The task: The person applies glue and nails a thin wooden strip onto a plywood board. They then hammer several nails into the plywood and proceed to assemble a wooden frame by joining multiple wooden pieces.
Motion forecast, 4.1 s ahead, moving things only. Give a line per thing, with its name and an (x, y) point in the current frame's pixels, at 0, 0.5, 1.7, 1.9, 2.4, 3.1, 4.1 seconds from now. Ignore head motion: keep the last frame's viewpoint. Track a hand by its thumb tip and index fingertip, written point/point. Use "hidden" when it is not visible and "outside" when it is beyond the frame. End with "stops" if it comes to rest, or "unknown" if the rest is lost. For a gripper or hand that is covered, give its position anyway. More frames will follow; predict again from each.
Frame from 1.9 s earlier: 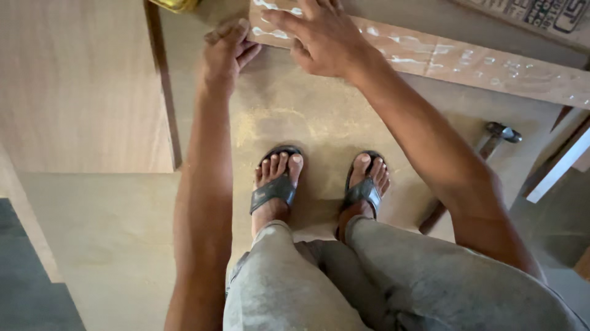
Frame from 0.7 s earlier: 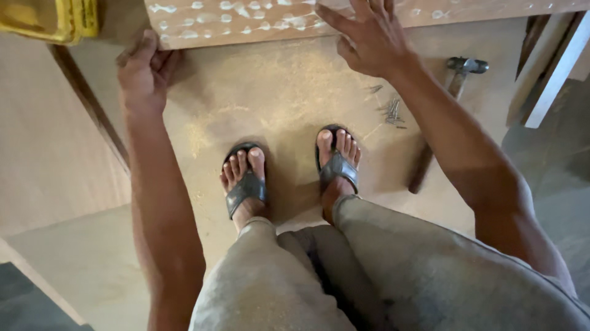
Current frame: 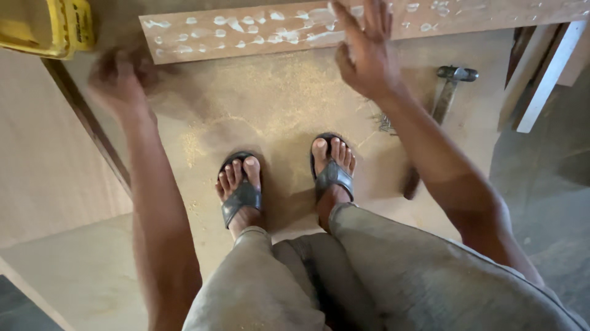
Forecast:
yellow plastic glue tub: (41, 26) (33, 16) outside outside outside stops
left hand: (125, 57)/(115, 51) (83, 39)/outside unknown
right hand: (350, 41)/outside (311, 43)/outside (259, 64)/outside (264, 86)/(240, 49) (368, 73)/(386, 31) (384, 47)/(418, 23) (432, 16)/(456, 0)

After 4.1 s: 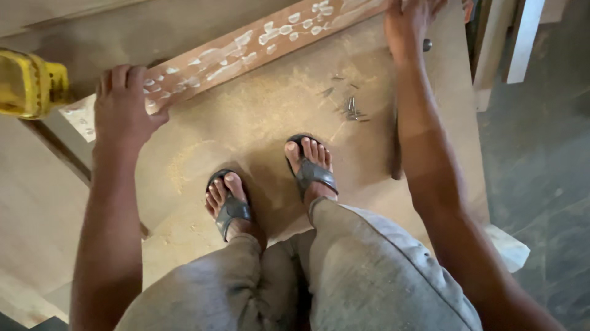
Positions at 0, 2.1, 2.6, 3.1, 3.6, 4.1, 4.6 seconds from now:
left hand: (169, 110)/(143, 74) (170, 129)/(141, 89) (170, 128)/(146, 90) (174, 131)/(144, 89) (188, 123)/(162, 85) (191, 117)/(168, 81) (183, 120)/(159, 87)

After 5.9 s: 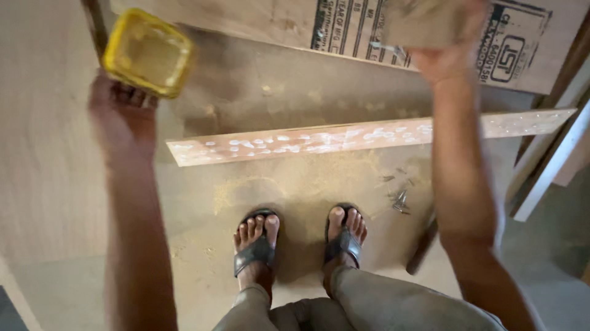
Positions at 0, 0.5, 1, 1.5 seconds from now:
thin wooden strip: (371, 135) (371, 135) (371, 135) (399, 138)
yellow plastic glue tub: (149, 53) (107, 87) (74, 114) (90, 157)
small square brown board: (424, 20) (214, 82) (40, 113) (74, 180)
left hand: (102, 75)/(116, 69) (175, 69)/(203, 57) outside/(10, 123) (218, 141)/(211, 130)
right hand: (488, 3)/outside (226, 104)/(253, 18) (367, 148)/(367, 96) (396, 135)/(396, 105)

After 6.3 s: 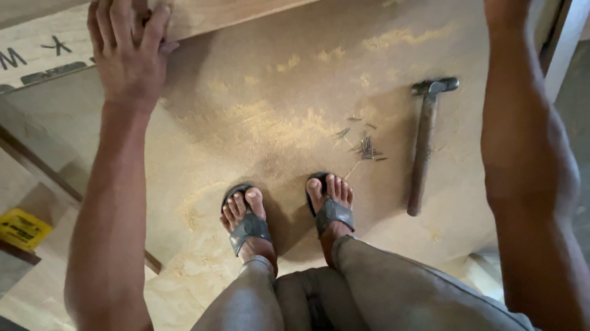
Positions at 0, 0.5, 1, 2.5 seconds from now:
thin wooden strip: (221, 11) outside outside outside
left hand: (177, 49)/(162, 2) (98, 32)/outside (396, 13)/outside (404, 15)/outside

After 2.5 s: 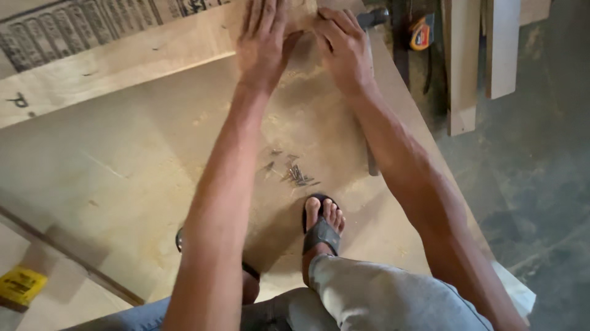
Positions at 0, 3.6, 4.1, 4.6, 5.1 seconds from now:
thin wooden strip: (115, 66) (99, 63) (103, 63) (103, 60) (102, 56)
ball-peen hammer: (371, 106) (371, 106) (371, 106) (363, 64) (369, 67)
left hand: (300, 29)/outside (231, 42)/(223, 27) (302, 21)/outside (294, 20)/(290, 0) (299, 21)/(290, 6)

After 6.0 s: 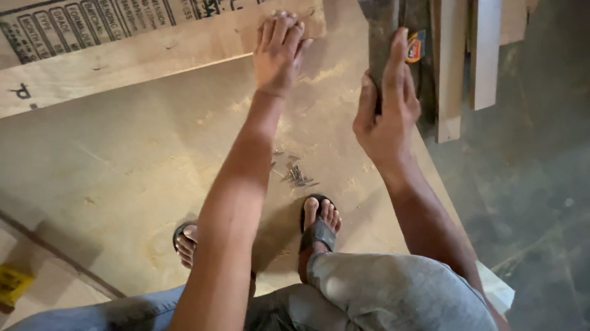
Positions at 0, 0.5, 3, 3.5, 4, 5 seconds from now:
thin wooden strip: (115, 66) (117, 67) (89, 68) (100, 69) (110, 69) (111, 63)
ball-peen hammer: (383, 46) (387, 50) (376, 60) (391, 69) (370, 118) (380, 117)
left hand: (308, 38)/(300, 24) (308, 41)/(300, 26) (266, 31)/(262, 41) unknown
right hand: (370, 76)/(401, 34) (353, 81)/(360, 43) (393, 74)/(382, 56) (397, 90)/(388, 63) (358, 122)/(359, 118) (356, 88)/(368, 83)

